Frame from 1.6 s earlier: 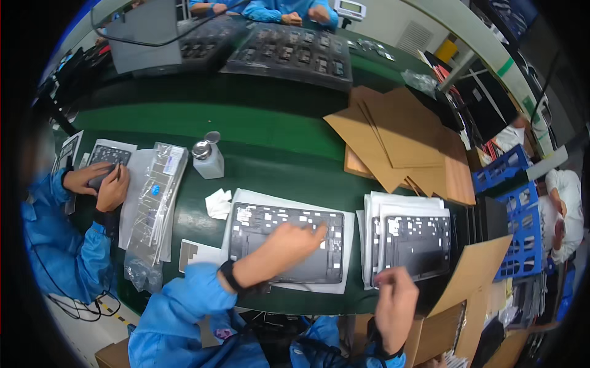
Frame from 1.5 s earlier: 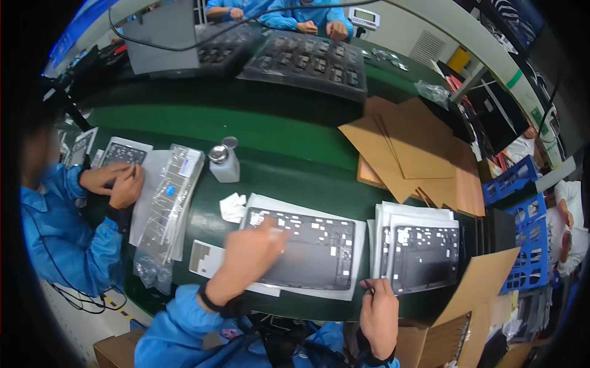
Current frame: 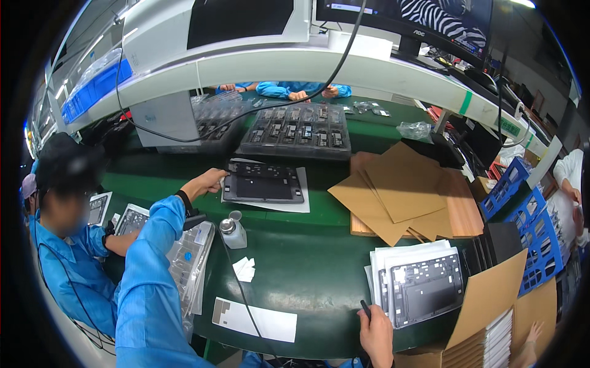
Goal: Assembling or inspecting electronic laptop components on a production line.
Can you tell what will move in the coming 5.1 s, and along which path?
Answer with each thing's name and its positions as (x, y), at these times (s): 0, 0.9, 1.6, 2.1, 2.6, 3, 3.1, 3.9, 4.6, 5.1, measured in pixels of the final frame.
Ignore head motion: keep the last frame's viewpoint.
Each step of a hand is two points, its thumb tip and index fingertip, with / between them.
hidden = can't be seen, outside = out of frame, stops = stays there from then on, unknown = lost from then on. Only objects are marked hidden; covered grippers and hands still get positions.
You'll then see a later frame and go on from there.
dark device housing with white liner: (263, 182) (238, 177) stops
dark device housing with white liner: (426, 288) (419, 286) (426, 286) (411, 280) (287, 298) (300, 296) stops
black tweezers: (366, 309) (416, 318) (415, 320) (410, 333) (361, 303) (371, 313) (369, 315) (318, 280) (310, 272) (309, 272)
small crumpled white wipe: hidden (373, 285) (390, 276) (349, 257) (229, 282) (252, 292) (257, 298) (282, 287) (302, 277) (301, 276)
left hand: (223, 171)/(225, 178) (382, 287)/(374, 283) (394, 283)/(382, 278) (362, 260)/(354, 259) (240, 283)/(235, 282) (261, 295)/(252, 286) (268, 302)/(258, 291) (274, 309)/(267, 285) (274, 315)/(285, 299) (276, 316)/(287, 299)
right hand: (362, 312)/(366, 312) (412, 314)/(407, 325) (411, 314)/(404, 323) (404, 327)/(393, 333) (349, 304)/(352, 303) (360, 312)/(365, 309) (357, 312)/(359, 308) (318, 280)/(311, 269) (305, 275)/(311, 273) (304, 274)/(309, 272)

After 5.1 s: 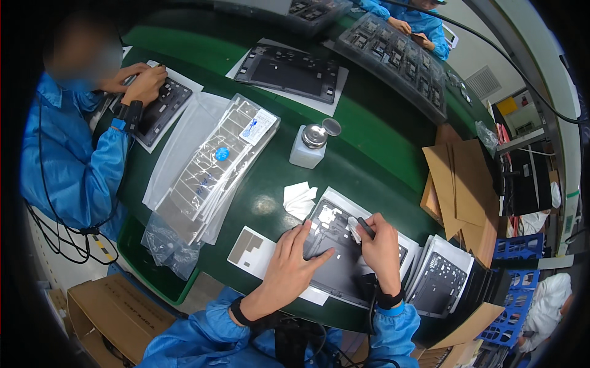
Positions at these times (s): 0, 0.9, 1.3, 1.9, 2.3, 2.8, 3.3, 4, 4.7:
black tweezers: (366, 228) (294, 261) (279, 259) (279, 256) (287, 248) (289, 250) (287, 252) (420, 258) (414, 256)
small crumpled white wipe: (354, 228) hidden hidden hidden hidden (255, 277) (254, 276) hidden hidden
left hand: (307, 264)/(332, 251) (260, 282)/(253, 270) (261, 279)/(254, 270) (264, 279)/(258, 263) (265, 277)/(257, 269) (260, 277)/(253, 268) (258, 276)/(251, 271) (378, 270)/(383, 260) (368, 257)/(390, 245)
right hand: (360, 228)/(365, 228) (280, 257)/(283, 253) (265, 259)/(269, 249) (266, 256)/(269, 247) (274, 245)/(276, 242) (272, 249)/(276, 245) (274, 254)/(277, 251) (411, 258)/(416, 254) (404, 257)/(408, 252)

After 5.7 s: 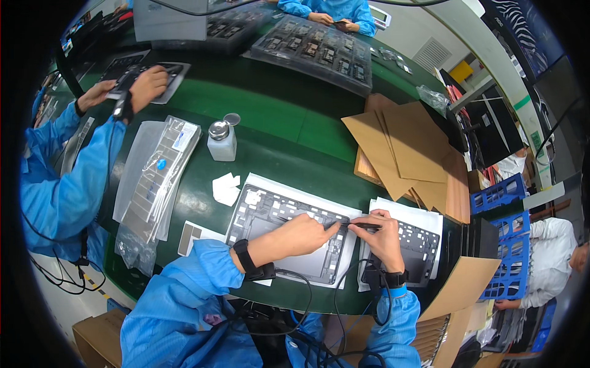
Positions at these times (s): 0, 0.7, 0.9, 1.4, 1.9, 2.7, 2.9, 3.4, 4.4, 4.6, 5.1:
dark device housing with white liner: (288, 235) (288, 235) (288, 235) (287, 231) (286, 201) (256, 98) (226, 89) stops
dark device housing with white liner: (409, 253) (409, 253) (409, 253) (409, 253) (409, 253) (409, 253) (409, 253) (395, 249) (319, 213) (283, 228) (295, 235)
black tweezers: (362, 225) (409, 294) (401, 313) (339, 263) hidden hidden hidden hidden hidden hidden (345, 274)
small crumpled white wipe: hidden hidden hidden hidden (217, 197) (291, 217) (308, 221) (342, 228) (244, 181) (214, 193) (258, 253)
left hand: (318, 238)/(337, 221) (316, 239)/(337, 222) (318, 240)/(340, 224) (235, 228)/(220, 228) (225, 192)/(218, 196) (220, 80)/(212, 88) (190, 71)/(185, 69) (358, 229)/(346, 234) (262, 184)/(270, 176) (226, 198)/(232, 189) (272, 269)/(265, 239)
right hand: (351, 228)/(355, 222) (398, 290)/(407, 285) (389, 310)/(397, 306) (337, 268)/(348, 258) (352, 228)/(353, 229) (334, 242)/(334, 240) (365, 266)/(363, 266) (392, 277)/(403, 279) (389, 280)/(384, 281) (337, 262)/(334, 256) (335, 267)/(334, 258)

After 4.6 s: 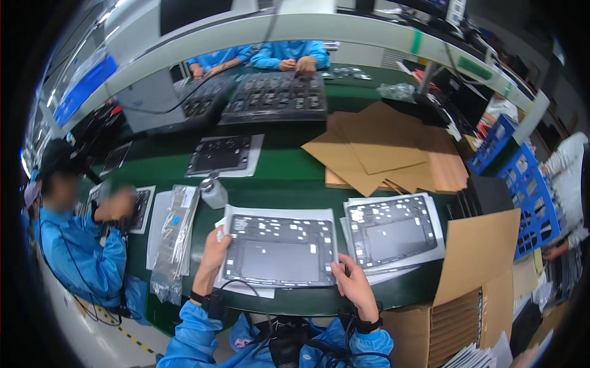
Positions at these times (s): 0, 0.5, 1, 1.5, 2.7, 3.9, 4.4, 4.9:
black tweezers: hidden (324, 270) (308, 245) (296, 226) (297, 230) (230, 263) (226, 267) (228, 267)
small crumpled white wipe: (220, 236) (254, 269) (268, 262) (289, 232) (287, 231) (229, 300) stops
left hand: (230, 237)/(234, 229) (268, 280)/(257, 257) (278, 282)/(253, 237) (269, 273)/(270, 253) (272, 281)/(275, 259) (232, 298)/(223, 286) (233, 298)/(224, 295) (233, 297)/(224, 288)
right hand: (331, 267)/(332, 264) (313, 265)/(312, 258) (272, 261)/(269, 256) (289, 229)/(295, 226) (291, 232)/(296, 230) (225, 272)/(224, 265) stops

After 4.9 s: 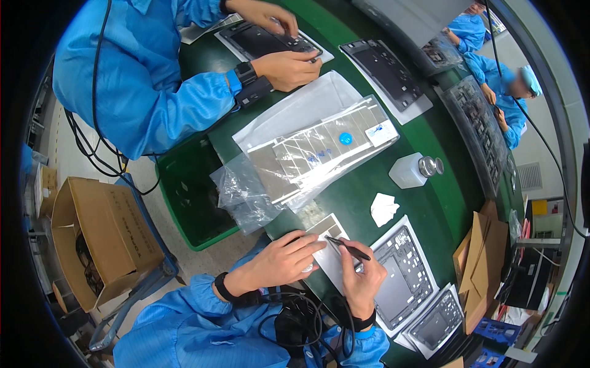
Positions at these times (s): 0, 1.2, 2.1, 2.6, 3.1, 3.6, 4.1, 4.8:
dark device housing with white liner: (397, 279) (397, 279) (397, 279) (397, 279) (397, 279) (397, 278) (415, 283) (469, 186)
black tweezers: (350, 249) (433, 300) (433, 297) (436, 298) (436, 347) (391, 323) hidden hidden
left hand: (313, 268)/(315, 253) (400, 284)/(417, 282) (397, 287)/(417, 282) (399, 286)/(420, 285) (398, 286)/(420, 286) (355, 256)/(359, 234) (352, 257)/(358, 232) (334, 265)/(354, 245)
right hand: (342, 250)/(349, 243) (428, 299)/(433, 297) (429, 297)/(433, 295) (430, 298)/(435, 295) (431, 341)/(431, 340) (389, 320)/(397, 325) (413, 308)/(414, 303) (469, 210)/(464, 206)

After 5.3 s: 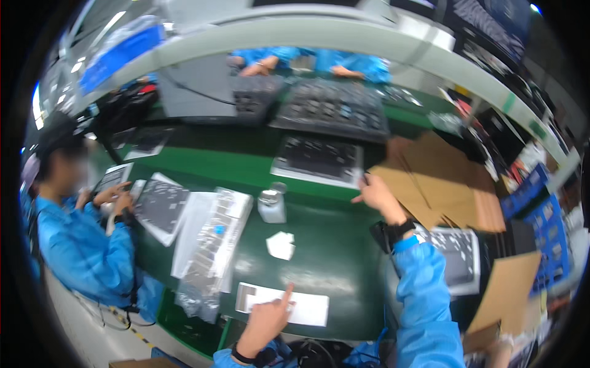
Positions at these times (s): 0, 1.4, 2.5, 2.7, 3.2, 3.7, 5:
dark device housing with white liner: (451, 256) (448, 260) (461, 274) (447, 275) (454, 282) (449, 282) (457, 364)
black tweezers: hidden hidden hidden (451, 282) (458, 290) (465, 300) hidden
small crumpled white wipe: hidden (389, 221) (380, 240) (371, 234) (373, 238) hidden (381, 279)
left hand: (288, 308)/(285, 289) (398, 230)/(394, 222) (397, 238)/(390, 235) (388, 233)/(381, 232) (393, 247)/(387, 247) (379, 266)/(383, 260) (383, 284)/(395, 269)
right hand: (350, 184)/(350, 190) (438, 299)/(434, 301) (445, 288)/(462, 284) (442, 275)/(448, 274) (443, 283)/(448, 276) (455, 290)/(457, 283) (467, 334)/(471, 331)

